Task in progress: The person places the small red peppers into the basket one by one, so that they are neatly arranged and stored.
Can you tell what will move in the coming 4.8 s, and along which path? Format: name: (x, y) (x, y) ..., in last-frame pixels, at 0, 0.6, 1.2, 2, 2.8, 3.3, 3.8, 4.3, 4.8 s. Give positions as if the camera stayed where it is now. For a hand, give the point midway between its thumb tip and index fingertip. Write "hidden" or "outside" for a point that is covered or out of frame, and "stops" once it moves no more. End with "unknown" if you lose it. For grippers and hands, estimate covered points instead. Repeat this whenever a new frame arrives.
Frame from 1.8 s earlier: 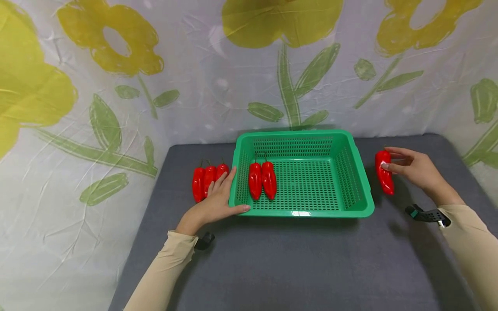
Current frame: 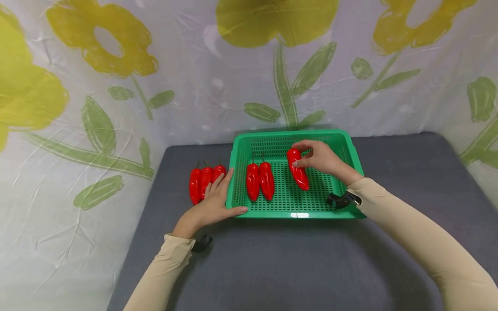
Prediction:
small red pepper: (298, 169) (289, 179) (284, 181) stops
right hand: (288, 156) (278, 166) (274, 169) (273, 168) (271, 169) (271, 169) (271, 168) (278, 162) (303, 150)

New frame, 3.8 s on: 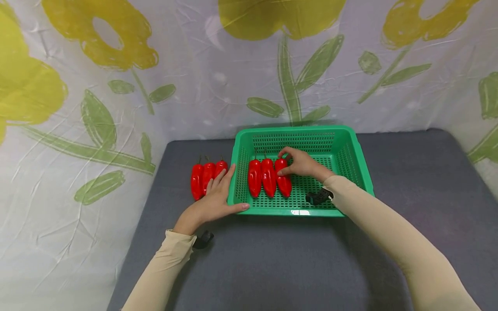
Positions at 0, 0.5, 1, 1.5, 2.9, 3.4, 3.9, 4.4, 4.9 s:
right hand: (274, 165) (281, 159) (307, 147) (349, 165) (358, 185) stops

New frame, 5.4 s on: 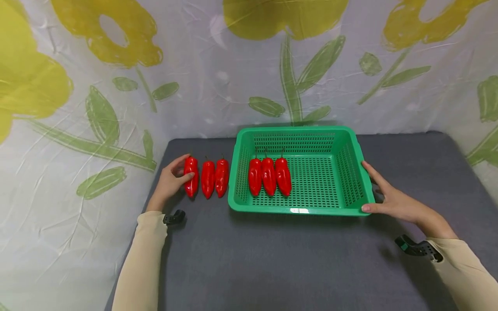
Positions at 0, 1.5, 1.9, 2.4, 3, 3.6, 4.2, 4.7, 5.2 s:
small red pepper: (191, 177) (211, 154) (231, 148) (254, 147) (281, 145) (300, 155) (299, 169) stops
left hand: (188, 164) (210, 138) (229, 133) (252, 130) (278, 129) (298, 141) (298, 155) (299, 159) (298, 160)

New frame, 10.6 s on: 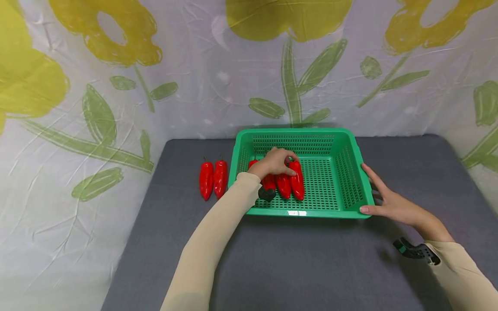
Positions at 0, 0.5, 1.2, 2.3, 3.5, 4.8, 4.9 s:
small red pepper: (206, 180) (206, 180) hidden (206, 181) (204, 180) (206, 157) (209, 155)
left hand: (293, 167) (293, 165) (265, 148) (202, 168) (201, 170) (203, 146) (205, 144)

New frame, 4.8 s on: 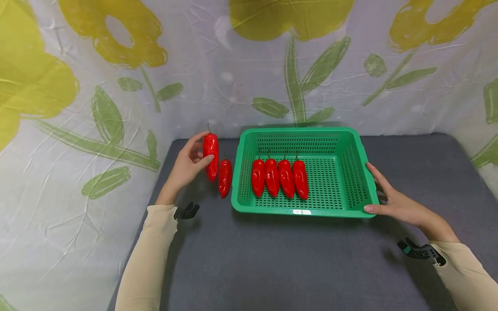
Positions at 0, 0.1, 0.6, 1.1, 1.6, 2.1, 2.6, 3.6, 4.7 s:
small red pepper: (211, 156) (214, 154) (244, 149) (276, 149) (301, 151) (314, 156) (317, 164) (319, 172) (319, 177)
left hand: (207, 146) (210, 143) (241, 138) (273, 139) (299, 140) (313, 143) (315, 152) (318, 160) (320, 165)

